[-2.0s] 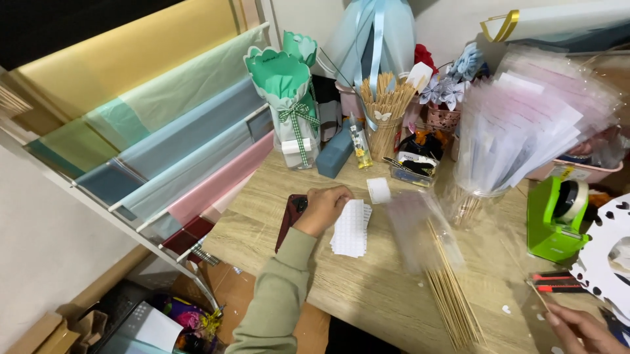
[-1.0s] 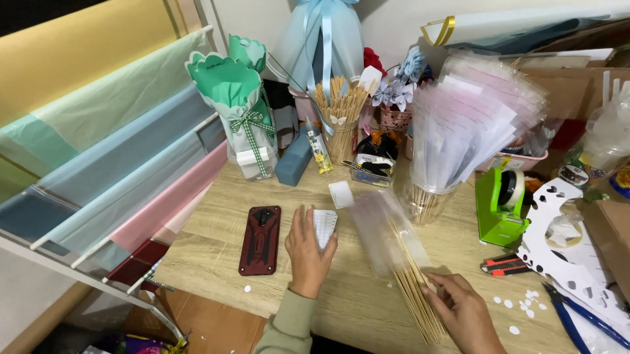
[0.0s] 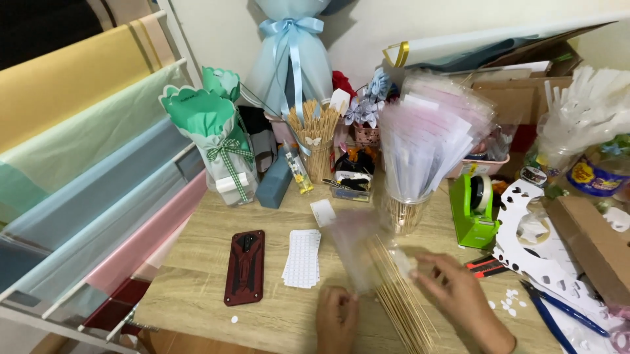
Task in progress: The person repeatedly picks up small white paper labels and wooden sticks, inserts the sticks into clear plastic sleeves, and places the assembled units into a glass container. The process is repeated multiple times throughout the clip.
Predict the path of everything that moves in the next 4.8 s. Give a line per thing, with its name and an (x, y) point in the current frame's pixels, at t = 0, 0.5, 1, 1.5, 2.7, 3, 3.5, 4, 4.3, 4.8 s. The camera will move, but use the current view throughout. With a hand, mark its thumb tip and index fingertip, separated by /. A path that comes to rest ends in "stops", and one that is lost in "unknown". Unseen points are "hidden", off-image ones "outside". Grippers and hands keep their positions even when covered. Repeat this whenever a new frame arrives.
white printed paper slip: hidden hidden hidden (414, 161) (384, 265) (396, 276) (404, 291) (407, 301) (406, 303) (408, 317)
clear plastic sleeve on wooden stick: hidden hidden hidden (414, 156) (384, 265) (395, 276) (406, 291) (408, 302) (413, 306) (415, 316)
left hand: (354, 296)/(351, 305) (376, 287)/(338, 255) (358, 283)/(331, 258) (360, 284)/(336, 259) (392, 304)/(380, 263) (368, 282)/(373, 269) (346, 274)/(348, 268) (353, 291)/(353, 281) (358, 302)/(362, 294) (370, 317)/(376, 310)
right hand: (413, 279)/(414, 259) (405, 191)/(409, 189) (393, 190)/(416, 179) (414, 190)/(421, 183) (396, 291)/(387, 286) (444, 305)/(454, 261) (463, 315)/(452, 303) (473, 316)/(459, 304) (485, 312)/(469, 299) (485, 312)/(468, 302)

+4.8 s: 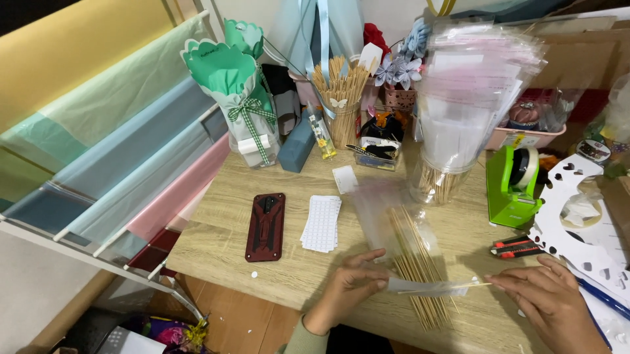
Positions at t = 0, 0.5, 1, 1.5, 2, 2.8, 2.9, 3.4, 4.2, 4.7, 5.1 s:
white printed paper slip: (425, 287) (422, 284) (416, 282) (359, 240) (322, 220) (331, 212) (328, 212) (325, 218) stops
white printed paper slip: hidden hidden hidden hidden hidden hidden hidden (451, 132) (423, 207) (406, 251) (421, 259)
clear plastic sleeve on wooden stick: (433, 287) (437, 283) (441, 284) (459, 257) (444, 219) (423, 234) hidden hidden hidden hidden hidden
clear plastic sleeve on wooden stick: hidden hidden hidden hidden hidden hidden hidden (452, 126) (424, 205) (408, 251) (423, 259)
left hand: (386, 284)/(393, 278) (386, 286)/(397, 283) (390, 287)/(389, 282) (326, 237)/(329, 237) (317, 190)/(323, 197) (346, 216)/(313, 192) (338, 215)/(313, 192) (320, 210)/(309, 195) (386, 258)/(378, 232) (397, 251)/(389, 223) (362, 243)/(364, 236)
right hand: (510, 290)/(492, 279) (510, 290)/(491, 280) (503, 295)/(489, 283) (530, 286)/(520, 268) (488, 288)/(484, 270) (443, 263)/(445, 251) (461, 229)/(466, 221) (438, 154)/(457, 157) (480, 228)/(480, 222) (473, 284)/(470, 256) (501, 285)/(485, 268)

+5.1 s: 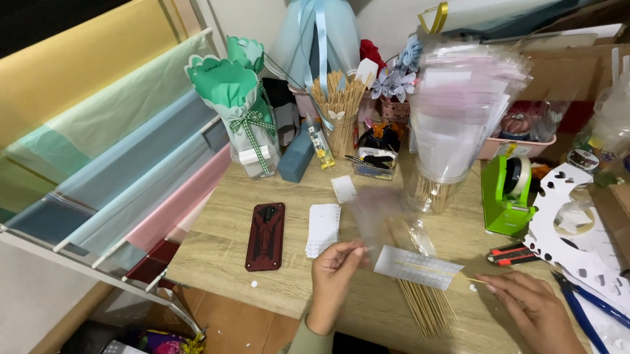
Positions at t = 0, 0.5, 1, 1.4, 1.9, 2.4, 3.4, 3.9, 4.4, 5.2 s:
white printed paper slip: (417, 267) (425, 271) (424, 277) (409, 276) (420, 284) (419, 284) (411, 279) (410, 283) (410, 291) (324, 239)
clear plastic sleeve on wooden stick: (419, 267) (427, 272) (428, 278) (422, 277) (426, 285) (421, 284) (421, 284) (422, 287) (421, 293) (478, 242)
left hand: (359, 252)/(361, 245) (365, 264)/(360, 263) (370, 271)/(362, 272) (366, 270)/(353, 278) (375, 293)/(379, 292) (378, 294)/(387, 275) (372, 284)/(377, 267) (378, 291)/(379, 269) (375, 289)/(374, 284) (296, 219)/(301, 217)
right hand: (497, 293)/(481, 276) (514, 294)/(496, 280) (511, 296)/(494, 279) (508, 297)/(489, 282) (511, 298)/(488, 283) (502, 301)/(481, 289) (505, 304)/(482, 290) (501, 303)/(480, 287) (491, 306)/(473, 291) (538, 286)/(536, 268)

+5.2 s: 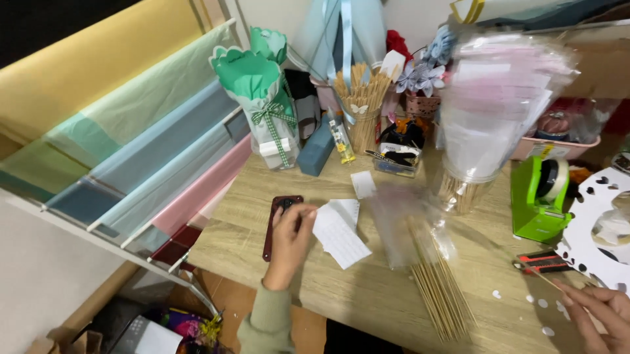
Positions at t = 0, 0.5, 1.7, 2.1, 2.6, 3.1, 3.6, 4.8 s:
white printed paper slip: hidden hidden (477, 151) (506, 139) (429, 250) (437, 266) (453, 290) (438, 303)
clear plastic sleeve on wooden stick: (502, 248) (455, 218) hidden hidden hidden hidden hidden hidden
clear plastic sleeve on wooden stick: hidden hidden (478, 146) (507, 137) (429, 253) (437, 267) (453, 292) (449, 303)
left hand: (312, 215)/(317, 213) (349, 210)/(337, 194) (347, 239)/(331, 220) (346, 239)/(333, 221) (418, 327)/(418, 249) (415, 274)/(420, 257) (391, 275)/(389, 269) (401, 308)/(400, 308)
right hand: (567, 298)/(566, 280) (494, 301)/(492, 281) (470, 164)/(496, 168) (503, 150)/(506, 147) (436, 266)/(434, 257) (511, 293)/(499, 278) (526, 308)/(509, 293) (532, 314)/(508, 299)

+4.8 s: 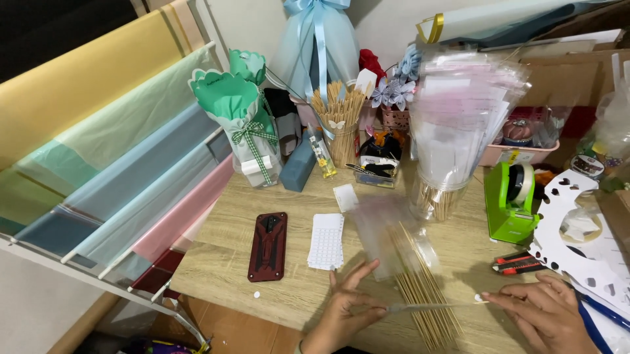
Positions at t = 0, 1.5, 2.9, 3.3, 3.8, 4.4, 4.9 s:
white printed paper slip: (423, 306) (407, 292) (404, 277) (353, 253) (329, 239) stops
clear plastic sleeve on wooden stick: (433, 305) (419, 293) (419, 280) (452, 267) (429, 237) (409, 236) hidden
left hand: (387, 314)/(387, 314) (371, 297)/(367, 295) (366, 280)/(365, 282) (316, 257)/(319, 254) (320, 211)/(327, 209) (380, 268)/(362, 243) (380, 271)/(350, 240)
right hand: (512, 311)/(489, 297) (501, 294)/(485, 284) (463, 290)/(458, 284) (510, 288)/(503, 281) (459, 271)/(456, 261) (431, 281)/(444, 240) (451, 240)/(453, 217)

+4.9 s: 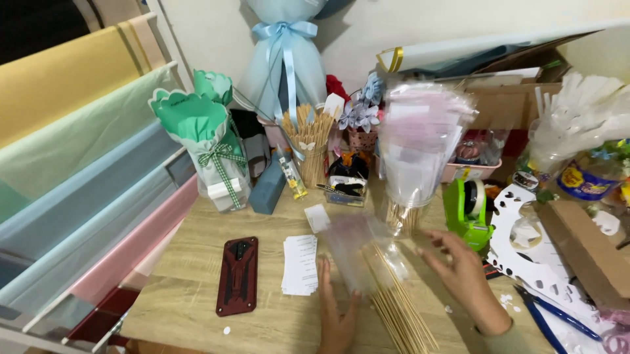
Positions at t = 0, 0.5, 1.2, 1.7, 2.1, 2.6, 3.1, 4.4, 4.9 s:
white printed paper slip: hidden (412, 170) (410, 263) (404, 300) (420, 309) (414, 313) (410, 316) (381, 304) (300, 268)
clear plastic sleeve on wooden stick: hidden (412, 165) (403, 262) (404, 300) (418, 312) (416, 314) (418, 316) (424, 304) (479, 266)
left hand: (357, 291)/(325, 261) (348, 289)/(323, 263) (385, 330)/(364, 282) (388, 303)/(388, 277) (358, 302)/(361, 295) (362, 318)/(367, 307) (372, 332)/(378, 323) (344, 310)/(344, 312) (282, 242)/(290, 241)
right hand: (422, 255)/(422, 232) (418, 190)/(426, 192) (441, 268)/(438, 262) (462, 313)/(450, 296) (476, 315)/(463, 302) (480, 310)/(463, 301) (476, 314)/(463, 302) (492, 305)/(483, 298) (515, 300)/(515, 289)

